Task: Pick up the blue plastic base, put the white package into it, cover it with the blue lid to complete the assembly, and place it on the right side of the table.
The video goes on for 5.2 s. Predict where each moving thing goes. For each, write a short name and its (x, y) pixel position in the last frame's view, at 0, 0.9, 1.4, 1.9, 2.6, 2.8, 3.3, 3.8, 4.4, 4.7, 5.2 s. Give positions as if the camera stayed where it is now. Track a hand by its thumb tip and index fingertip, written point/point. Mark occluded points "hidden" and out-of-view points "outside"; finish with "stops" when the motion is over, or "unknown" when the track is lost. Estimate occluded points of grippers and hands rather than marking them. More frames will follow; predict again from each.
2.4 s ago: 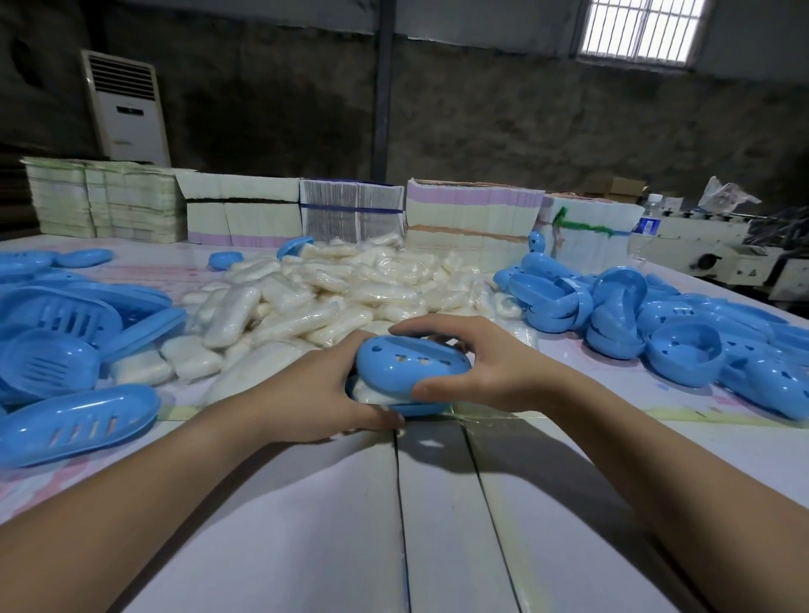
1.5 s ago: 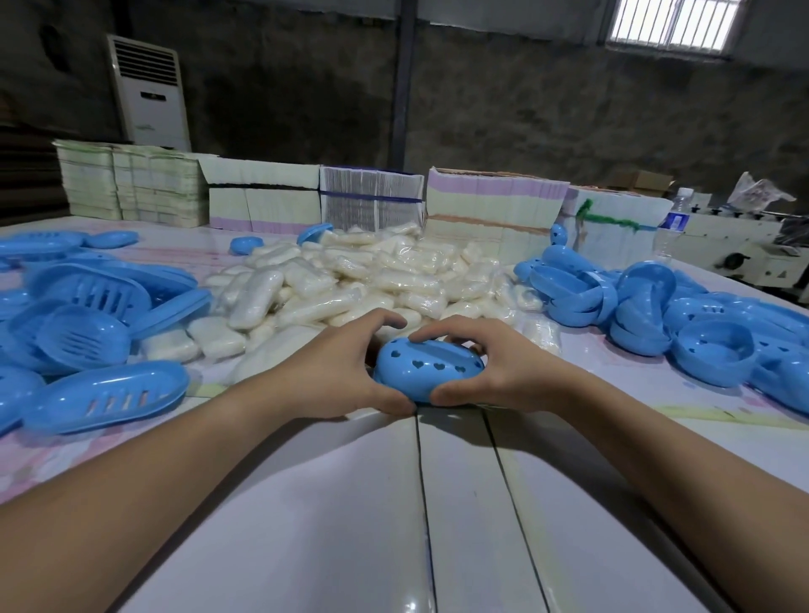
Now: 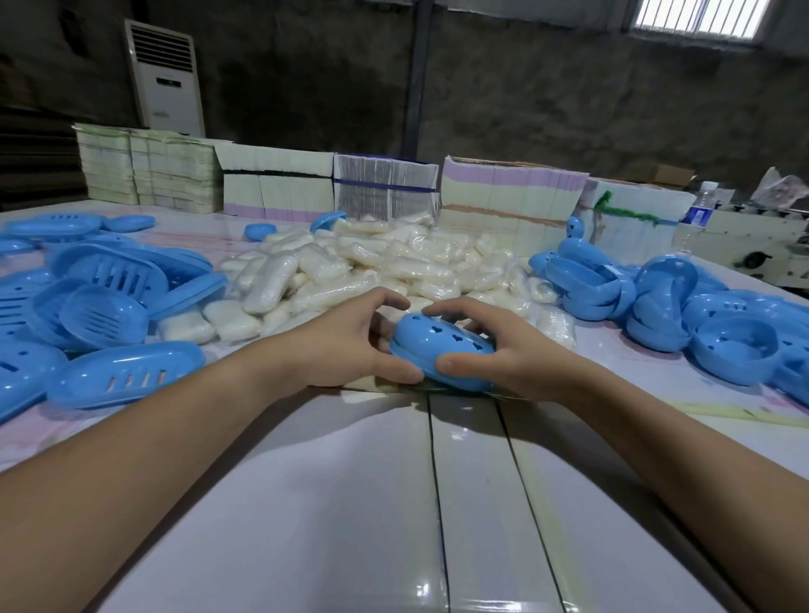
blue perforated soap box lid: (442, 348) (457, 334) (459, 332) (457, 334) (457, 333) (458, 331) (454, 327) (454, 306) (452, 302) stops
blue slotted soap box base: (427, 370) (443, 347) (444, 347) (444, 348) (444, 348) (446, 351) (441, 347) (434, 324) (429, 316) (427, 318) (425, 311)
left hand: (420, 373)/(414, 304) (438, 335)/(433, 321) (438, 333)/(431, 321) (437, 333)/(433, 319) (437, 330)/(432, 315) (442, 338)/(438, 315) (442, 358)/(442, 314) (443, 328)/(435, 297) (440, 322)/(427, 289) (442, 327)/(428, 290) (439, 317)/(428, 283)
right hand: (437, 362)/(420, 313) (453, 340)/(440, 294) (455, 338)/(441, 292) (456, 340)/(440, 294) (449, 339)/(440, 293) (451, 338)/(437, 290) (436, 339)/(434, 291) (447, 307)/(442, 264) (447, 309)/(441, 266) (440, 306)/(442, 267) (446, 301)/(437, 262)

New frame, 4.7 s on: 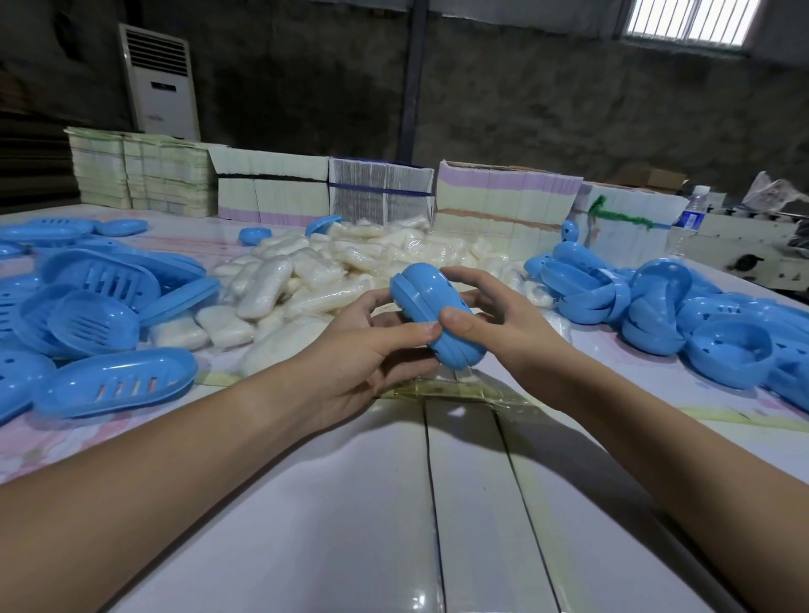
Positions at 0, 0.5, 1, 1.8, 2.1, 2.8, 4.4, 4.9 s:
right hand: (436, 310)/(437, 271) (442, 306)/(433, 266) (439, 310)/(434, 268) (442, 304)/(437, 263) (442, 301)/(434, 262) (443, 294)/(426, 272) unknown

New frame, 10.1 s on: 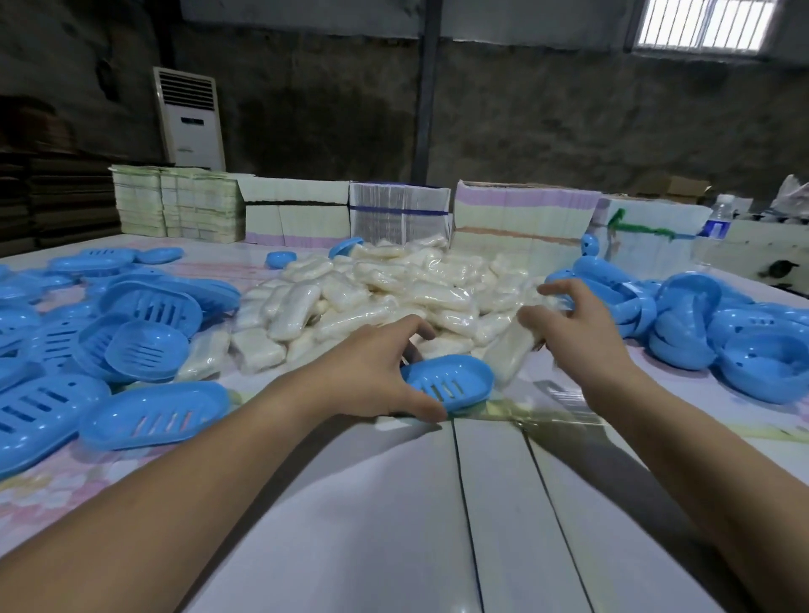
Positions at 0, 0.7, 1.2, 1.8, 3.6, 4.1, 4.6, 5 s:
blue slotted soap box base: (446, 382) (459, 385) (452, 390) (449, 391) hidden hidden (458, 394) (466, 394)
white wrapped soap bar: (509, 350) (445, 366) (448, 376) (444, 380) hidden hidden (445, 387) (452, 387)
blue perforated soap box lid: hidden hidden hidden hidden hidden hidden outside (721, 281)
right hand: (524, 308)/(534, 285) (457, 330)/(470, 328) (479, 356)/(480, 374) (472, 371)/(471, 369) unknown

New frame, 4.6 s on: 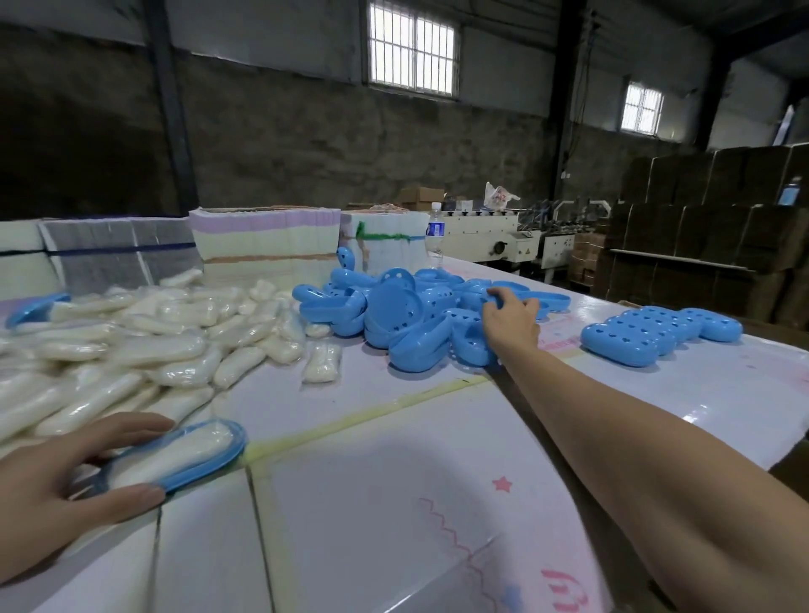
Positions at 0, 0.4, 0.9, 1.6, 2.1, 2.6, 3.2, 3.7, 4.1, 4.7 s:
blue slotted soap box base: (173, 463) (172, 463) (165, 465) (182, 464) (178, 466) (173, 455) (166, 437) (161, 439) (163, 439) (157, 442)
white wrapped soap bar: (172, 455) (171, 455) (159, 457) (139, 467) (142, 468) (146, 452) (146, 422) hidden hidden hidden
blue perforated soap box lid: (502, 301) (405, 279) (173, 368) (179, 433) (176, 433) (182, 426) (182, 410) (174, 419) (176, 421) (168, 424)
left hand: (149, 519)/(172, 439) (147, 494)/(159, 425) (160, 491)/(146, 413) (157, 481)/(146, 405) (153, 490)/(144, 405) (157, 464)/(127, 383) (144, 431)/(117, 384) (142, 426)/(120, 392) (147, 429)/(125, 382) (146, 440)/(132, 377)
right hand: (492, 303)/(491, 291) (403, 278)/(394, 273) (191, 361)/(174, 340) (196, 455)/(161, 401) (172, 462)/(158, 400) (179, 453)/(170, 388) (178, 433)/(186, 375) (174, 443)/(181, 390) (170, 446)/(172, 391) (164, 453)/(150, 388)

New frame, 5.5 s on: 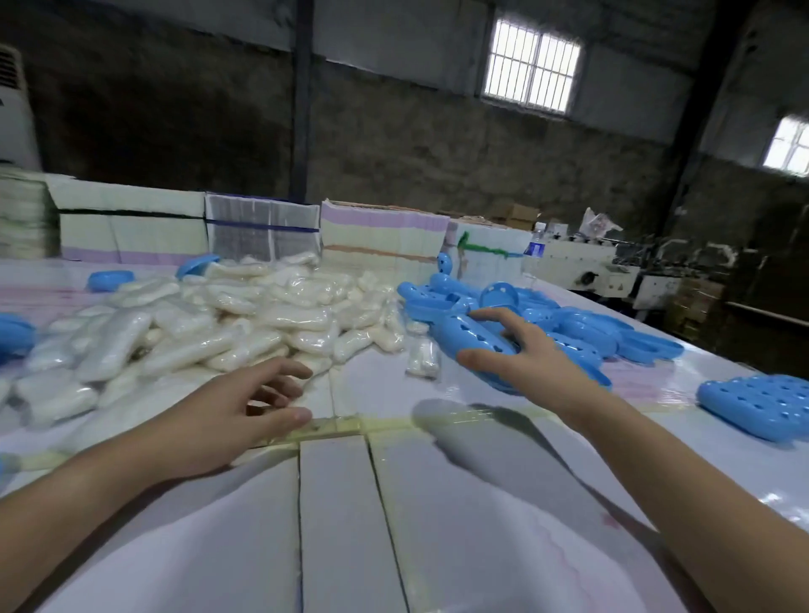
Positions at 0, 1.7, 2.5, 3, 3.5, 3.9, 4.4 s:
blue slotted soap box base: (473, 363) (753, 425) hidden hidden hidden hidden hidden
blue perforated soap box lid: (478, 346) (759, 410) hidden hidden hidden hidden hidden
blue slotted soap box base: hidden hidden hidden outside outside (9, 333) (220, 311)

